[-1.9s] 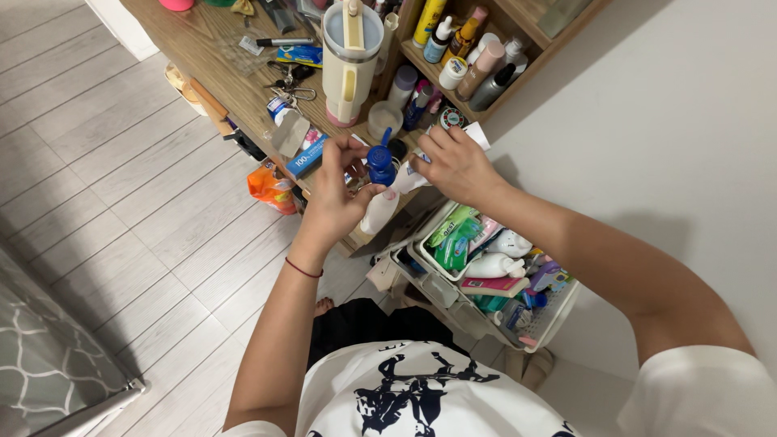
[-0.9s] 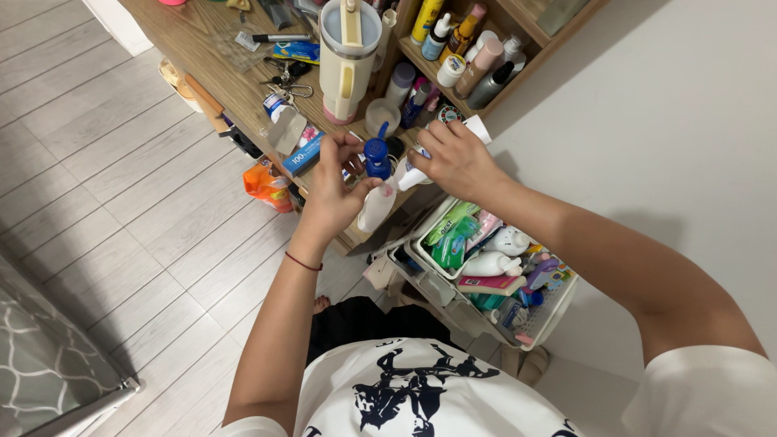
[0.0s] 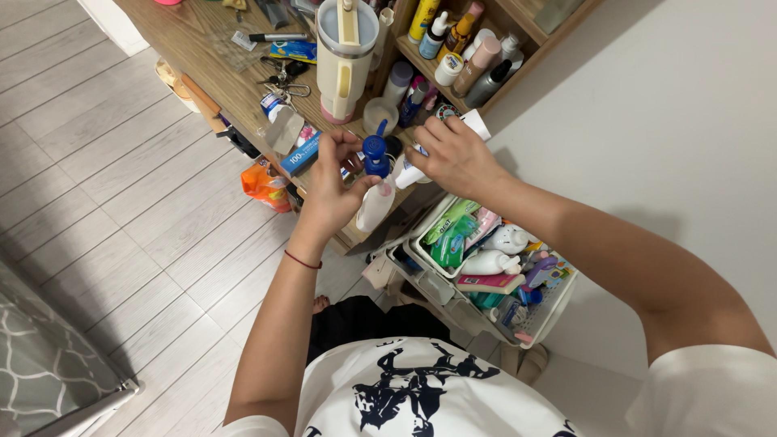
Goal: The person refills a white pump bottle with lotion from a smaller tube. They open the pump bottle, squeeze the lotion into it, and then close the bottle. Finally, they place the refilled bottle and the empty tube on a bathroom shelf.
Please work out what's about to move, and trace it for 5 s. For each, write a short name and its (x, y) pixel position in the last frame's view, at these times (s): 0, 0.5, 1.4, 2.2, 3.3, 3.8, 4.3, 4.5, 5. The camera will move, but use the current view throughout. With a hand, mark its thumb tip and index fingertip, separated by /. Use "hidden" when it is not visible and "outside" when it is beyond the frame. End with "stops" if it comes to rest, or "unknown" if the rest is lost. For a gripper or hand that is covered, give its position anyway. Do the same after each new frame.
right hand: (424, 159)/(411, 148) (422, 159)/(411, 148) (421, 159)/(411, 148) (422, 160)/(411, 147) (422, 162)/(417, 153) (423, 163)/(421, 155) stops

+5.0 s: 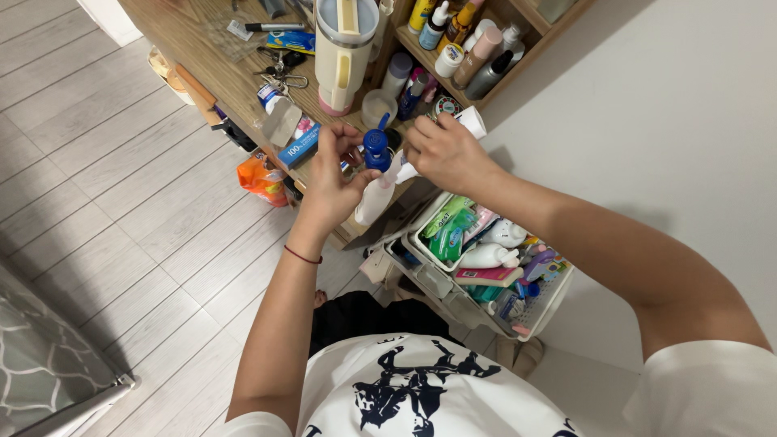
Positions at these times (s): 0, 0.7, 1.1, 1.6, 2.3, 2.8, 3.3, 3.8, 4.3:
white lotion bottle with red and blue label: (442, 143) (441, 146) (442, 146) (442, 149) (441, 150) (442, 152) (441, 164) (429, 177) (431, 171)
left hand: (380, 174)/(352, 132) (381, 173)/(352, 131) (380, 175)/(351, 132) (381, 174)/(351, 131) (383, 172)/(353, 129) (382, 169)/(351, 125) (381, 168)/(349, 123) (380, 167)/(352, 122) (377, 163)/(369, 124)
right hand: (422, 158)/(422, 153) (424, 160)/(428, 158) (425, 160)/(429, 158) (424, 160)/(429, 158) (426, 161)/(425, 155) (426, 160)/(424, 155) (435, 166)/(423, 159) (432, 191)/(419, 169) (437, 179)/(420, 160)

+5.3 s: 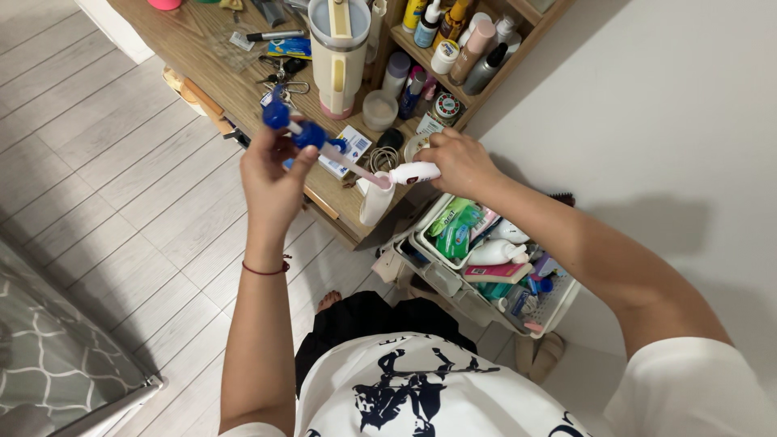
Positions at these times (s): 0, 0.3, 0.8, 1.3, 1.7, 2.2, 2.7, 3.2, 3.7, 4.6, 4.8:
blue pump head with long dip tube: (318, 141) (298, 154) (291, 166) stops
white lotion bottle with red and blue label: (431, 171) (432, 170) (433, 165) (433, 169) (433, 169) (430, 160) (426, 150) (426, 151) (426, 152) (430, 179) (431, 183)
left hand: (317, 151)/(301, 121) (284, 155)/(273, 140) (267, 167)/(265, 161) (258, 166)/(257, 158) (255, 169)/(256, 159) stops
right hand: (437, 183)/(418, 162) (436, 182)/(419, 161) (438, 174)/(418, 156) (435, 182)/(419, 162) (433, 184)/(417, 164) (436, 167)/(421, 155) (428, 153)/(423, 152) (433, 158)/(424, 155) (430, 156)/(423, 155) (430, 198)/(425, 172) (426, 202)/(424, 176)

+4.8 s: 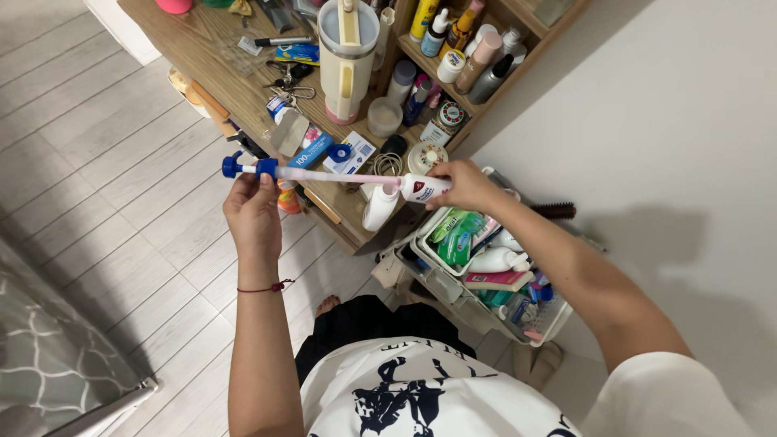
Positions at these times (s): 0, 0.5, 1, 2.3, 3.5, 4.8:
blue pump head with long dip tube: (295, 172) (296, 174) (313, 168) (353, 153) (320, 201) (328, 182)
left hand: (264, 177)/(264, 166) (267, 175)/(265, 166) (296, 168)/(283, 152) (350, 162)/(336, 143) (284, 208)/(290, 210) (287, 192)/(297, 193)

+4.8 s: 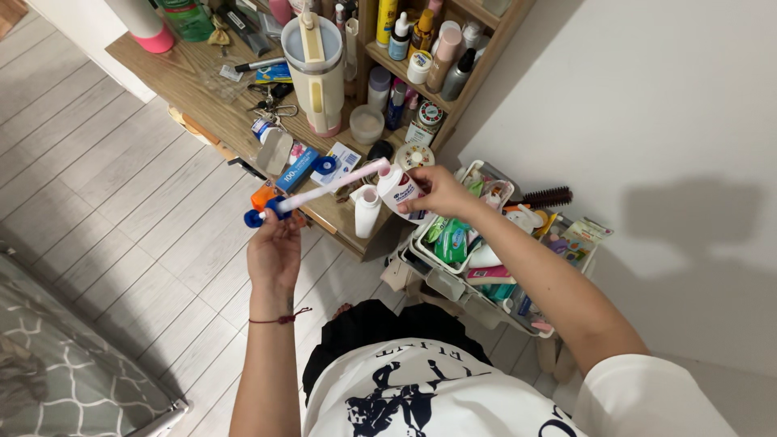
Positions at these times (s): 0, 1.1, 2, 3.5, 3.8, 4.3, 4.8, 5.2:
blue pump head with long dip tube: (306, 197) (298, 203) (290, 210) (287, 206) (287, 207) (285, 207) stops
white lotion bottle with red and blue label: (402, 192) (408, 165) (384, 164) (383, 161) (369, 173) stops
left hand: (266, 211)/(277, 210) (268, 227)/(293, 221) (261, 234)/(287, 228) (258, 232)/(283, 227) (261, 232)/(284, 227) (257, 232)/(282, 225) stops
right hand: (401, 210)/(399, 187) (416, 177)/(399, 161) (374, 188)/(379, 183) (367, 184)/(361, 175) (381, 186)/(355, 162) (363, 182)/(378, 146) (360, 183)/(379, 147) (356, 186)/(373, 148)

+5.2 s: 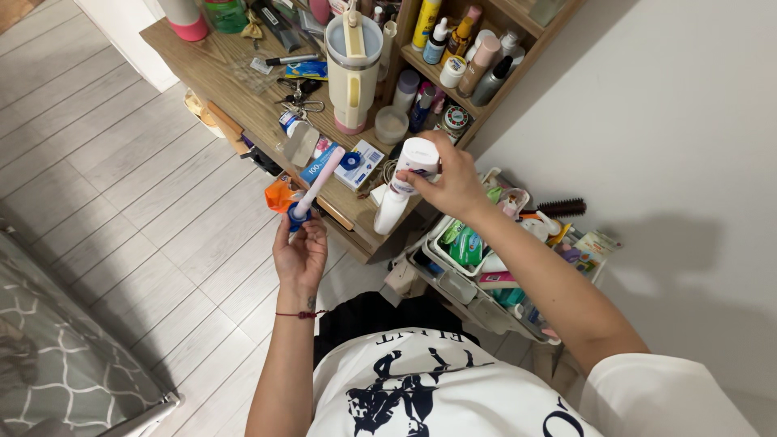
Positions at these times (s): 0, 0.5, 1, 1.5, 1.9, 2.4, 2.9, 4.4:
right hand: (399, 175)/(418, 140) (399, 174)/(419, 140) (400, 171)/(424, 136) (406, 166)/(430, 132) (402, 161)/(427, 125) (401, 158)/(424, 123) (404, 158)/(427, 131) (403, 165)/(424, 144)

